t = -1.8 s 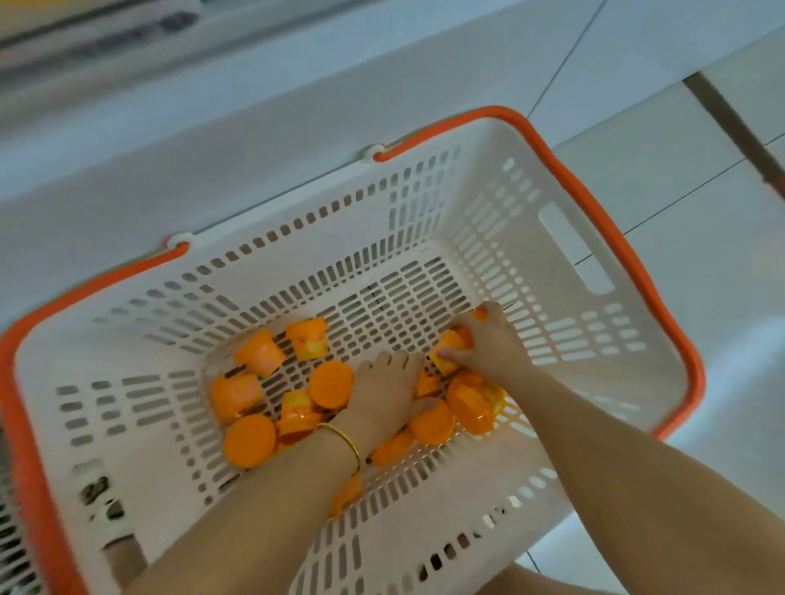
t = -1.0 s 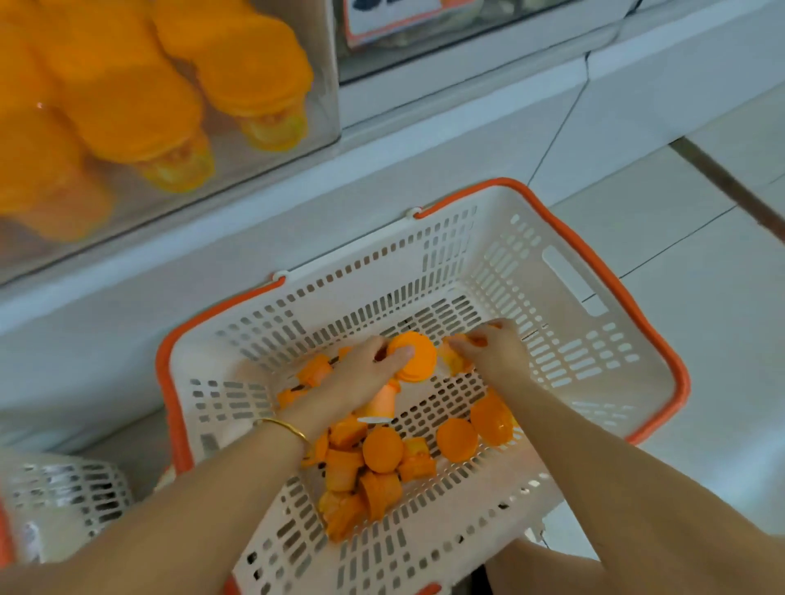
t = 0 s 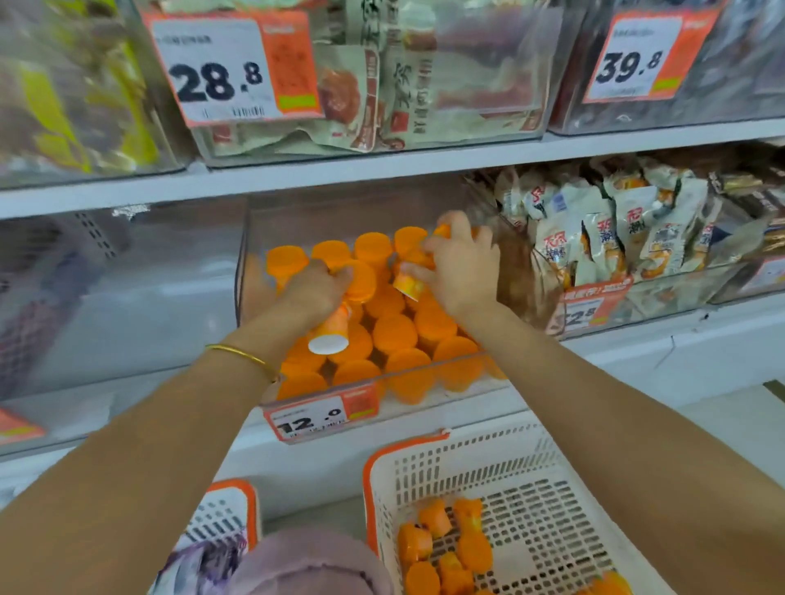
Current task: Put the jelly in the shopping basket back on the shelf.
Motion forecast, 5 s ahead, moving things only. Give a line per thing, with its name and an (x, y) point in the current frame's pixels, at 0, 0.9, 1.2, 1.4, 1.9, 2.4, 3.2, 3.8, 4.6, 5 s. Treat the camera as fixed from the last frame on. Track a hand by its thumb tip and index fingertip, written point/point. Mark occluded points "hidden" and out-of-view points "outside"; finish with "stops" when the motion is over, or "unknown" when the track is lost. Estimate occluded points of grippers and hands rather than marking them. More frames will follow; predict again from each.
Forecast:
pair of orange jelly cups: (343, 304) (327, 288) (335, 285) (319, 286) stops
orange jelly cup: (415, 277) (425, 261) (425, 271) (427, 270) stops
orange jelly cup: hidden hidden hidden hidden hidden (494, 555) (493, 573) (536, 473) (319, 326) (304, 326)
orange jelly cup: hidden hidden hidden hidden hidden hidden (577, 581) (598, 483) (364, 323) (357, 321)
orange jelly cup: hidden hidden hidden hidden hidden outside outside (623, 535) (396, 335) (384, 322)
left hand: (350, 266)/(328, 274) (320, 241)/(306, 260) (316, 271)/(297, 265) (337, 275)/(305, 264) (456, 299)/(450, 267) (493, 528)/(501, 509) (484, 570)/(493, 548) (543, 469)/(527, 440) (311, 317)/(303, 314) (322, 306)/(326, 277)
right hand: (403, 262)/(423, 255) (422, 274)/(419, 233) (415, 288)/(425, 253) (430, 281)/(431, 254) (519, 279)/(501, 260) (580, 576)/(589, 544) (561, 594)/(562, 564) (605, 490)/(586, 449) (352, 318)/(363, 314) (359, 288)/(369, 292)

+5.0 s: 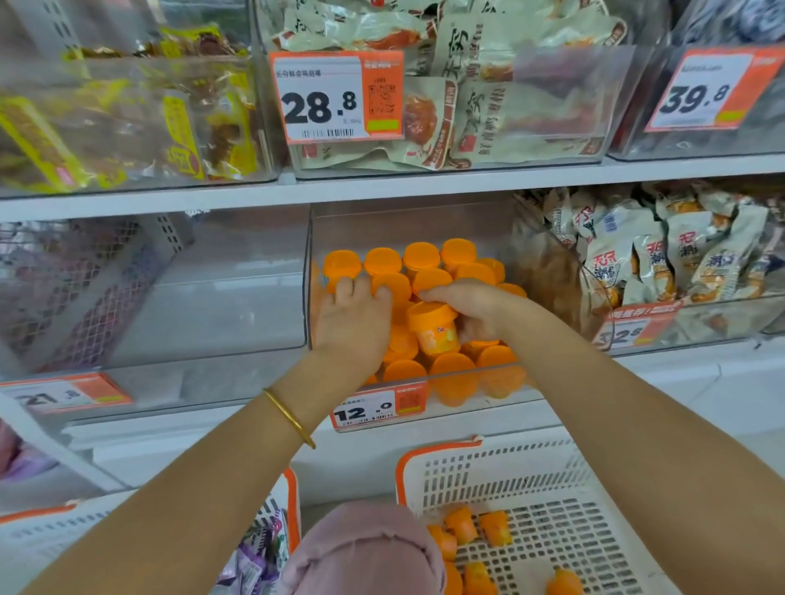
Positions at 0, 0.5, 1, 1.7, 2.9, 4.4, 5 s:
orange jelly cup: (407, 324) (397, 320) (388, 316) stops
orange jelly cup: (434, 328) (510, 314) (506, 239) (499, 248) stops
pair of orange jelly cups: hidden hidden hidden hidden (564, 591) (514, 279) (517, 291)
left hand: (379, 308)/(383, 282) (443, 306)/(443, 269) (492, 287)/(468, 251) (524, 288)/(504, 256) outside (493, 315)/(455, 323) (487, 301)/(458, 312)
right hand: (413, 294)/(420, 298) (494, 296)/(486, 291) (502, 257)/(502, 230) (565, 276)/(550, 242) (553, 578)/(592, 583) (524, 267)/(525, 256) (502, 283)/(523, 269)

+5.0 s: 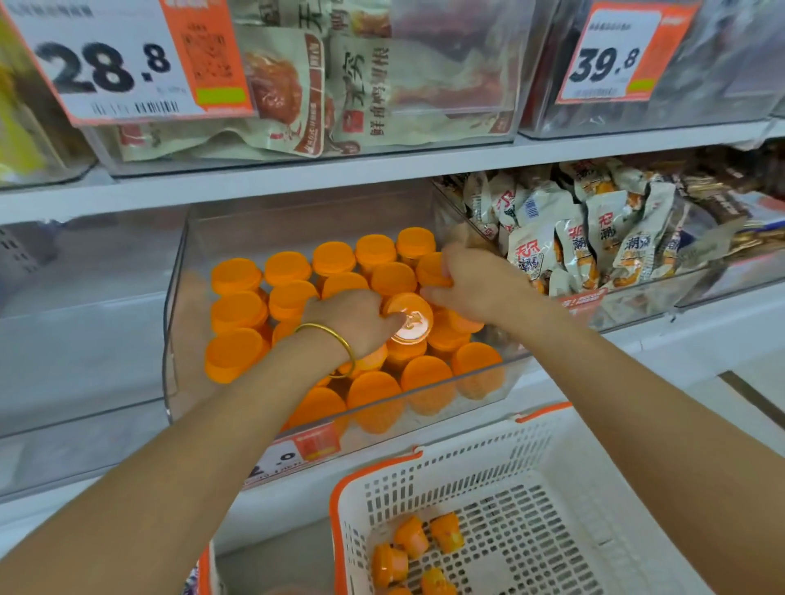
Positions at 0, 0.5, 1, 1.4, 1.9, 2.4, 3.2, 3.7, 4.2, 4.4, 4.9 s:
pair of orange jelly cups: (392, 331) (402, 327) (408, 321) (410, 313) (362, 334) (366, 327) (358, 329) stops
pair of orange jelly cups: (444, 288) (438, 294) (450, 307) (451, 306) (407, 311) stops
orange jelly cup: hidden hidden hidden hidden hidden hidden hidden hidden (413, 591) (417, 591) outside
pair of orange jelly cups: hidden hidden hidden hidden hidden hidden (443, 562) (443, 562) (440, 562) (450, 572) (467, 578)
left hand: (407, 308)/(375, 323) (408, 339)/(376, 297) (413, 361)/(389, 297) (423, 326)/(423, 270) (374, 308)/(385, 285) (378, 330)/(380, 278) (427, 564)/(425, 538) outside/(393, 532) outside/(395, 559) outside/(408, 560) outside/(423, 583)
right hand: (422, 285)/(444, 266) (426, 276)/(451, 276) (464, 299)/(452, 281) (472, 304)/(454, 279) (440, 314)/(409, 290) (440, 315)/(411, 296) (496, 556)/(486, 545) outside/(427, 537) outside/(428, 550) outside/(445, 559) (459, 576)/(471, 560)

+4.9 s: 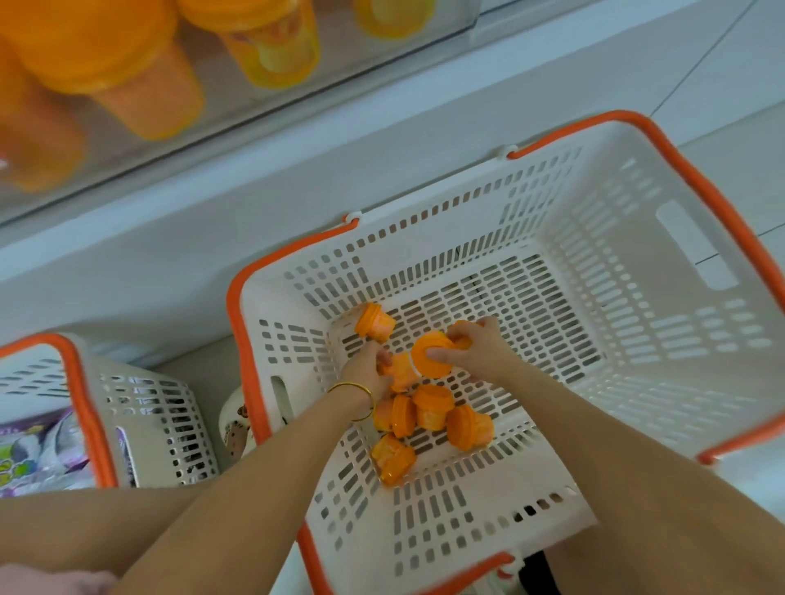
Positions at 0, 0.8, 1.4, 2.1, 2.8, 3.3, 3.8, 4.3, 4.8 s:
orange jelly cup: (399, 371) outside outside hidden hidden outside stops
pair of orange jelly cups: (438, 352) (491, 38) outside outside outside outside stops
orange jelly cup: hidden (368, 472) (368, 472) (368, 472) (368, 472) (368, 472) (402, 404) (402, 394) (404, 262)
orange jelly cup: hidden (417, 470) (417, 470) (417, 470) (417, 470) (417, 470) (429, 409) (430, 405) (509, 277)
orange jelly cup: hidden (465, 445) (465, 445) (465, 445) (465, 445) (465, 445) (465, 445) (457, 431) (472, 341)

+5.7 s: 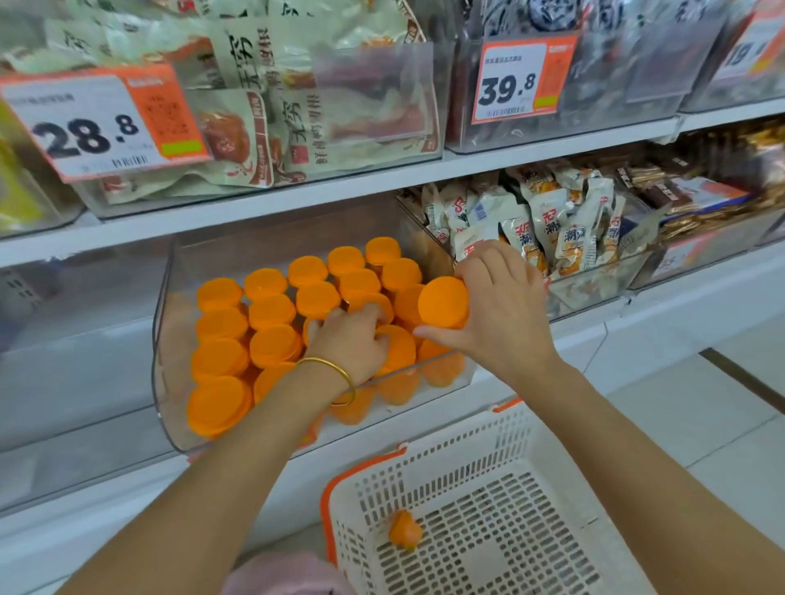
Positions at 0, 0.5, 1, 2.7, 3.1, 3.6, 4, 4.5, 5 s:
orange jelly cup: (444, 303) (450, 303) (444, 330) stops
orange jelly cup: hidden hidden (504, 280) (208, 377) (197, 366) stops
orange jelly cup: (405, 530) (405, 530) (405, 530) (405, 530) (405, 530) (405, 530) (408, 530) (423, 521) (378, 428)
orange jelly cup: outside outside outside outside outside outside outside (470, 547) (428, 478)
left hand: (385, 328)/(388, 316) (434, 293)/(437, 285) (438, 307)/(429, 297) (157, 369)/(178, 354) (308, 453)/(333, 440) (405, 552)/(413, 509) (399, 556)/(411, 518) (416, 508)/(424, 509) (375, 432)/(382, 393)
right hand: (414, 324)/(463, 281) (420, 326)/(456, 278) (494, 277)/(486, 249) (201, 406)/(203, 349) (354, 436)/(344, 417) outside outside (465, 538)/(461, 523) (415, 474)/(417, 440)

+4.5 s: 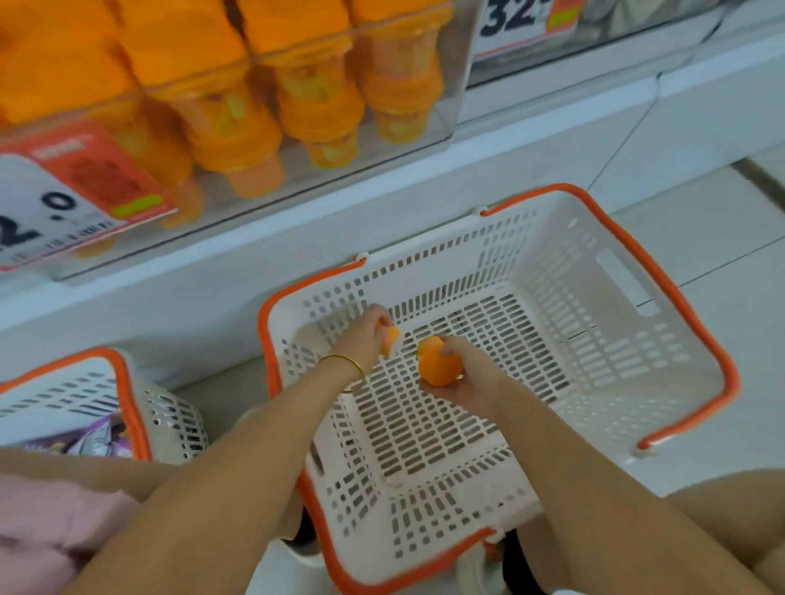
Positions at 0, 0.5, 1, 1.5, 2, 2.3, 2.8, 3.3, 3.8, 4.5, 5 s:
white shopping basket with orange handles: (485, 374) (485, 374) (485, 374) (485, 374) (485, 374) (485, 374) (485, 374) (485, 374) (524, 385) (747, 402) (747, 402)
clear plastic shelf bin: (221, 110) (221, 110) (221, 110) (221, 110) (234, 28) (223, 19) outside outside stops
orange jelly cup: (388, 339) (282, 184) outside (84, 6) outside stops
orange jelly cup: (439, 361) (356, 240) outside outside outside stops
left hand: (380, 326)/(389, 327) (260, 168)/(270, 94) outside (5, 12)/outside (66, 199)/outside (61, 177)/outside (7, 73)/outside (269, 284)/(223, 227) (350, 363)/(295, 334) (367, 282)/(336, 242) (147, 218)/(100, 201)
right hand: (434, 352)/(431, 339) (318, 213)/(341, 183) outside (111, 16)/outside (244, 121)/(258, 84) (196, 64)/(228, 67) (180, 13)/(197, 8) (232, 51)/(253, 21) (443, 302)/(440, 282) (394, 199)/(391, 213) (127, 64)/(111, 108)

